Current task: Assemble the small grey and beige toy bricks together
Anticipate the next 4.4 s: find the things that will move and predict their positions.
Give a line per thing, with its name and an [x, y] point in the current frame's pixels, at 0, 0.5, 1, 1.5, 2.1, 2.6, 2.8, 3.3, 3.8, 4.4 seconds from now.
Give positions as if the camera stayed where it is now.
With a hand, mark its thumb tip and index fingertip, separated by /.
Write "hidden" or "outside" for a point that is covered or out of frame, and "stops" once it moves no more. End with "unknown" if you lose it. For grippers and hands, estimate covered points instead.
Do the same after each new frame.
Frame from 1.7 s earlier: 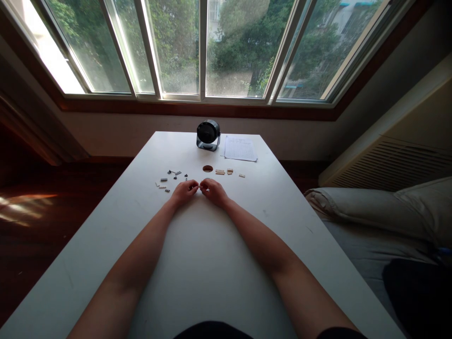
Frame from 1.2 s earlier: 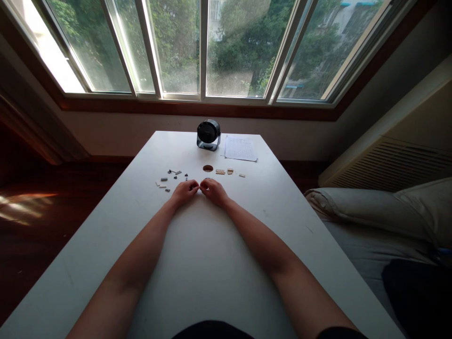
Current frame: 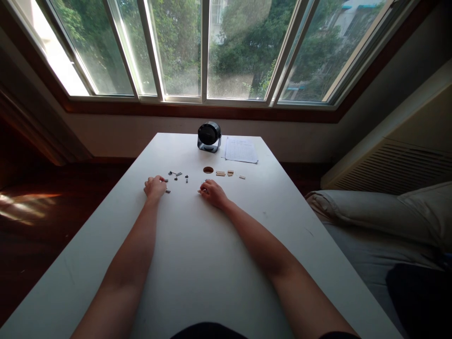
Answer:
left hand: [164, 185]/[163, 182] [169, 188]/[170, 186] [187, 190]/[191, 187] [187, 185]/[188, 183] [191, 184]/[191, 182] [196, 187]/[195, 187] [195, 187]/[195, 187] [196, 187]/[197, 186] [196, 187]/[197, 188] [197, 187]/[197, 190]

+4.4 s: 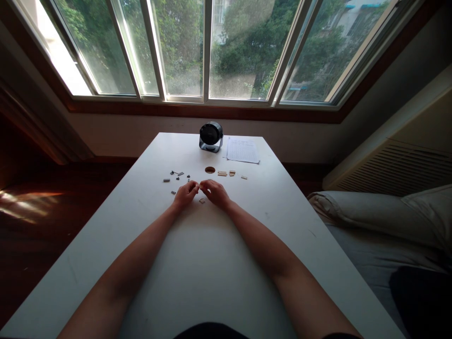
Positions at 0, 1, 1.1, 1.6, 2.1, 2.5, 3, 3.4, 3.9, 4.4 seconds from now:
small beige toy brick: [200, 187] hidden hidden [244, 179] [243, 178] [244, 177] [242, 177] [241, 176] hidden hidden
left hand: [199, 187]/[199, 190] [197, 189]/[199, 193] [197, 189]/[199, 192] [197, 189]/[199, 193] [197, 190]/[199, 193] [197, 190]/[199, 193] [198, 190]/[199, 193] [199, 191]/[201, 193] [195, 194]/[201, 193] [190, 191]/[193, 190]
right hand: [202, 188]/[201, 188] [236, 175]/[236, 175] [242, 177]/[242, 177] [249, 179]/[247, 176] [245, 178]/[244, 176] [246, 178]/[245, 175] [245, 177]/[244, 177] [244, 177]/[243, 178] [243, 176]/[242, 177] [237, 177]/[236, 177]

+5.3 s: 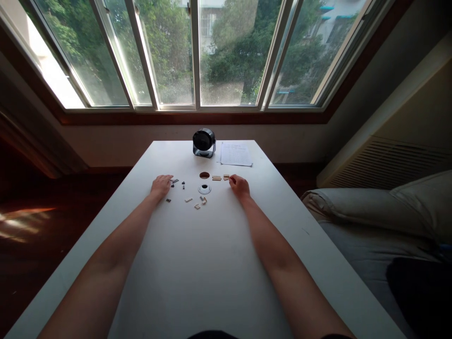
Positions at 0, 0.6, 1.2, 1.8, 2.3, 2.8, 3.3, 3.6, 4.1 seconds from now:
left hand: [170, 182]/[174, 177] [174, 185]/[174, 186] [191, 195]/[192, 195] [193, 196]/[194, 197] [193, 196]/[194, 197] [191, 194]/[190, 201] stops
right hand: [232, 180]/[230, 180] [211, 186]/[210, 186] [197, 196]/[195, 191] [196, 199]/[194, 196] stops

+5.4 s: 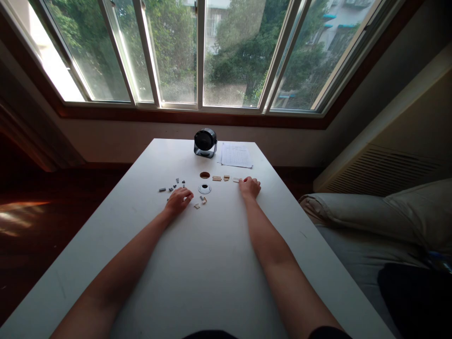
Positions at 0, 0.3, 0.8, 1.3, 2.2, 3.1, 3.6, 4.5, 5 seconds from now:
small beige toy brick: hidden hidden hidden hidden hidden hidden hidden [197, 199] [190, 192]
left hand: [191, 196]/[193, 200] [191, 196]/[192, 199] [192, 197]/[193, 199] [194, 204]/[197, 201] [197, 203]/[197, 205] [194, 200]/[194, 200] [195, 201]/[195, 203] [194, 203]/[197, 203] [192, 192]/[193, 191]
right hand: [243, 180]/[245, 182] [243, 182]/[243, 181] [242, 182]/[240, 180] [241, 182]/[241, 178] [210, 189]/[209, 190] [209, 191]/[208, 192] [207, 192]/[206, 194] [207, 190]/[207, 192] [204, 192]/[201, 193]

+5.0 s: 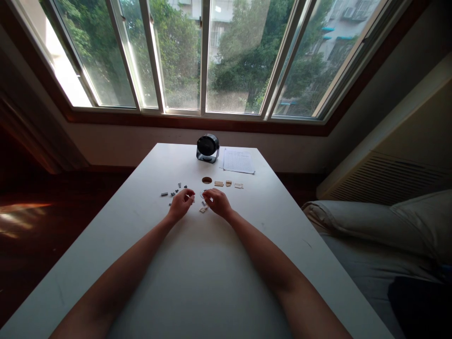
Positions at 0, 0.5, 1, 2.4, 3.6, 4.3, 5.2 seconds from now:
small beige toy brick: [192, 197] [196, 197] [197, 196] [243, 185] stops
flat beige toy brick: [203, 210] [203, 210] [203, 210] [203, 210] hidden [196, 201] [198, 200]
left hand: [194, 197]/[195, 196] [196, 196]/[195, 198] [196, 197]/[196, 198] [200, 206]/[202, 206] [200, 210]/[202, 207] [197, 202]/[198, 196] [197, 200]/[199, 195]
right hand: [206, 197]/[203, 198] [201, 201]/[199, 200] [201, 200]/[198, 199] [244, 185]/[245, 185] [221, 189]/[218, 189] [206, 198]/[202, 198] [200, 202]/[201, 203]

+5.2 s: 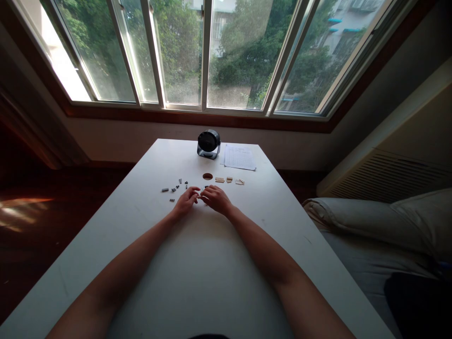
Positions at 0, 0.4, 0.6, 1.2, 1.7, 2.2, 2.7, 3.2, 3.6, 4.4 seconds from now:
left hand: [198, 195]/[200, 191] [199, 196]/[200, 197] [198, 195]/[198, 197] [200, 197]/[201, 197] [199, 196]/[200, 197] [199, 200]/[202, 196] [202, 207]/[208, 202] [202, 206]/[206, 203] [201, 205]/[204, 205] [203, 206]/[206, 207]
right hand: [201, 198]/[202, 199] [202, 198]/[203, 198] [202, 199]/[201, 195] [203, 197]/[204, 199] [202, 198]/[200, 194] [221, 184]/[221, 180] [241, 183]/[243, 181] [240, 183]/[239, 180] [226, 183]/[224, 183] [219, 188]/[216, 187]

